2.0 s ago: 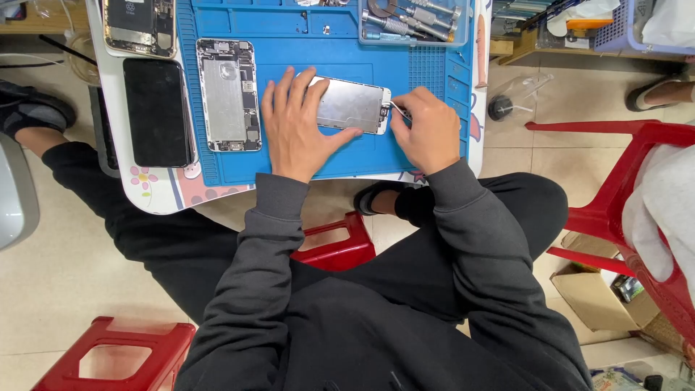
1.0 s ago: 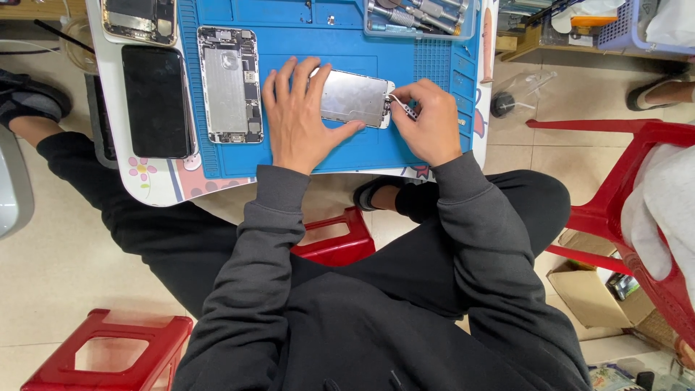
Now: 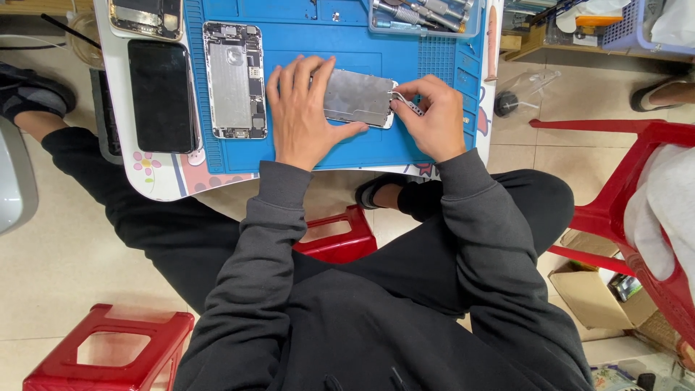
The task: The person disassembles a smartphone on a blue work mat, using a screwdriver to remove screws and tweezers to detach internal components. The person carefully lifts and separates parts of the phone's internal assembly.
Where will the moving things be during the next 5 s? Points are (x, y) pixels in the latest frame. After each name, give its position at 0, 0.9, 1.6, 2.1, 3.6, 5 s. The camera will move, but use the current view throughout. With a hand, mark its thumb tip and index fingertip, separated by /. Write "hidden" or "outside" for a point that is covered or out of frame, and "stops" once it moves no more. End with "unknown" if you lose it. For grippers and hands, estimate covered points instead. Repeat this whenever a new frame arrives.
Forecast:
white phone screen assembly with metal backplate: (351, 98) (348, 99) (347, 100) (346, 98) (343, 99) (321, 15)
curved metal tweezers: (410, 104) (427, 97) (415, 98) hidden (373, 90) hidden
left hand: (368, 127)/(332, 61) (336, 97)/(326, 66) (318, 87)/(320, 76) (312, 82)/(313, 68) (309, 143)/(297, 140) (276, 135)/(269, 131)
right hand: (394, 100)/(395, 94) (411, 92)/(407, 83) (390, 96)/(392, 84) (363, 127)/(368, 90) (365, 126)/(358, 72) (349, 58)/outside

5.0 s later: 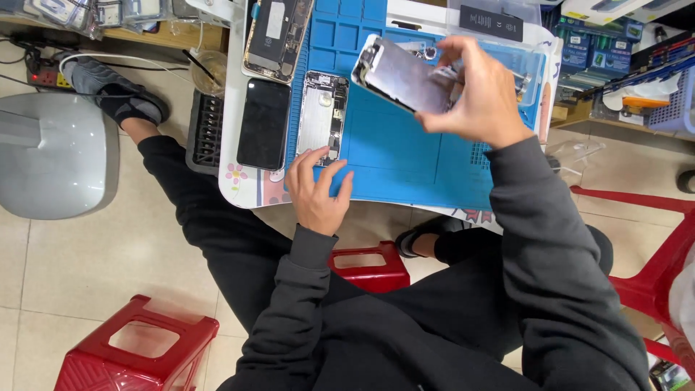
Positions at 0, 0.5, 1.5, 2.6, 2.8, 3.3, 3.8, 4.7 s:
white phone screen assembly with metal backplate: (405, 79) (361, 11) stops
curved metal tweezers: hidden hidden hidden (443, 159) (450, 155) (456, 143) (461, 132) (446, 135)
open silver phone housing with logic board: (323, 119) (318, 116) (326, 118) (339, 123) (357, 130) (389, 136) (387, 136) (381, 138)
left hand: (348, 167)/(344, 163) (349, 165)/(336, 142) (345, 167)/(342, 156) (353, 172)/(358, 169) (368, 179)/(373, 176) (403, 196)/(398, 177) (384, 155)/(391, 120) (384, 165)/(379, 110)
right hand: (423, 114)/(441, 47) (379, 37)/outside (476, 125)/(466, 118) (432, 152)/(429, 148) (434, 153)/(435, 142) (438, 149)/(446, 137) (448, 139)/(456, 128) (448, 147)/(450, 135)

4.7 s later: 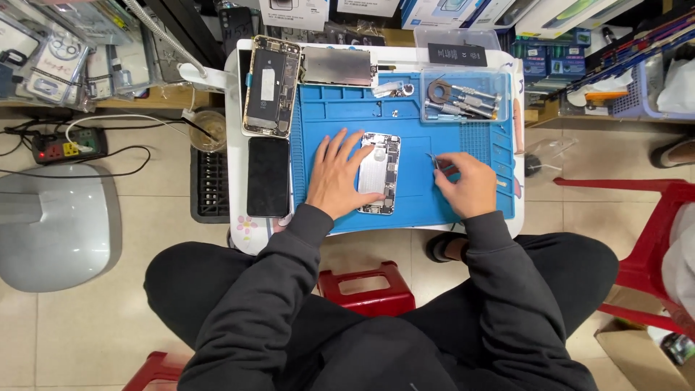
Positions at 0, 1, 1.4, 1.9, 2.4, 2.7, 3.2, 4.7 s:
curved metal tweezers: (437, 165) (446, 177) stops
gray precision screwdriver: hidden (482, 107) (478, 110) (460, 142) (430, 150) (446, 135) (453, 117) (552, 108)
left hand: (384, 196)/(372, 148) (374, 209)/(385, 155) (385, 219)/(384, 161) (396, 205)/(389, 157) (396, 201)/(386, 158) (398, 198)/(387, 157) (397, 192)/(388, 156) (387, 232)/(396, 169)
right hand: (439, 172)/(439, 161) (484, 105)/(479, 99) (482, 113)/(483, 105) (455, 138)/(457, 134) (425, 157)/(424, 154) (438, 138)/(438, 133) (444, 129)/(444, 127) (535, 107)/(550, 103)

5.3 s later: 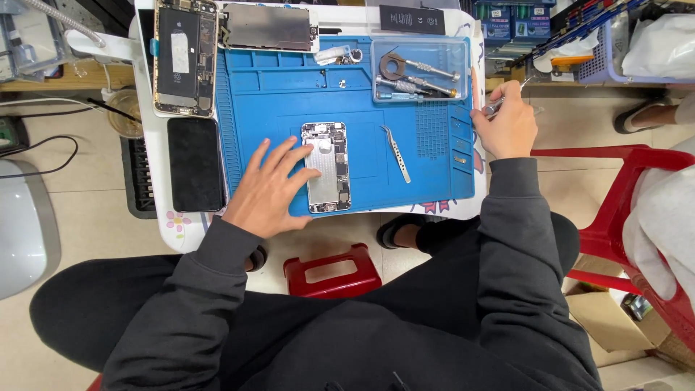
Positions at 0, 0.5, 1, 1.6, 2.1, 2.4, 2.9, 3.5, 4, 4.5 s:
gray precision screwdriver: (502, 102) (501, 108) (444, 112) (375, 114) (364, 115) (363, 117) (357, 118) (358, 118) (355, 121) (351, 119)
left hand: (305, 218)/(315, 174) (323, 212)/(323, 151) (341, 182)/(332, 133) (348, 177)/(336, 130) (346, 165)/(337, 129) stops
right hand: (478, 113)/(495, 100) (476, 119)/(491, 109) (434, 117)/(432, 108) (363, 116)/(363, 115) (353, 118)/(355, 117) (350, 120)/(354, 118) (344, 118)/(347, 114) (352, 110)/(358, 110) (355, 109)/(349, 103) (359, 108)/(351, 102)

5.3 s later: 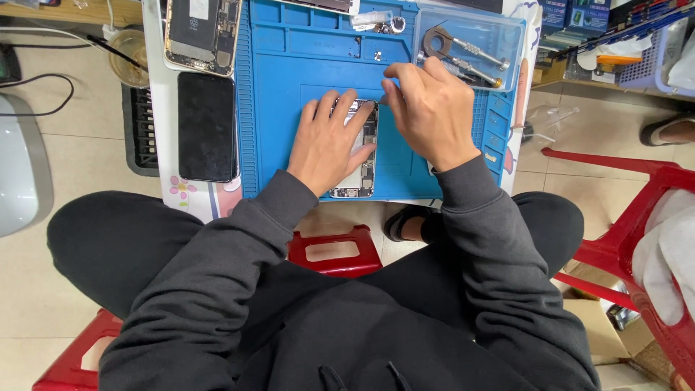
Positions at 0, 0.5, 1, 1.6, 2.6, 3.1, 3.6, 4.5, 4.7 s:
gray precision screwdriver: (390, 97) (391, 97) (394, 95) (392, 100) (414, 81) (390, 93) (390, 89) (388, 89) (385, 93)
right hand: (392, 75)/(394, 79) (397, 87)/(384, 79) (392, 84)/(392, 82) (405, 87)/(392, 82) (400, 78)/(402, 83) (381, 91)/(379, 94) (379, 89)/(379, 90) (372, 86)/(383, 66) (374, 87)/(375, 83)

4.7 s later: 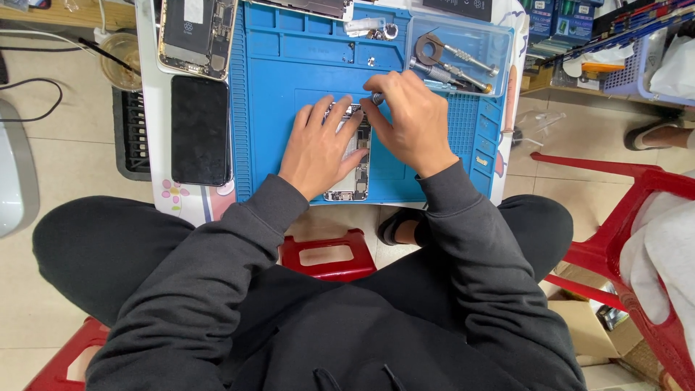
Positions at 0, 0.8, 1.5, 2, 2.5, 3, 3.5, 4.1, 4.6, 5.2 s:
gray precision screwdriver: (378, 98) (374, 102) (372, 103) (374, 102) (374, 102) (380, 101) (372, 103) (402, 90) (463, 68) (469, 66)
right hand: (367, 92)/(369, 88) (383, 90)/(371, 81) (374, 86)/(378, 85) (384, 99)/(380, 95) (387, 98)/(380, 90) (370, 91)/(377, 90) (380, 84)/(375, 85) (421, 72)/(408, 63) (474, 65)/(466, 63) (482, 74)/(480, 65)

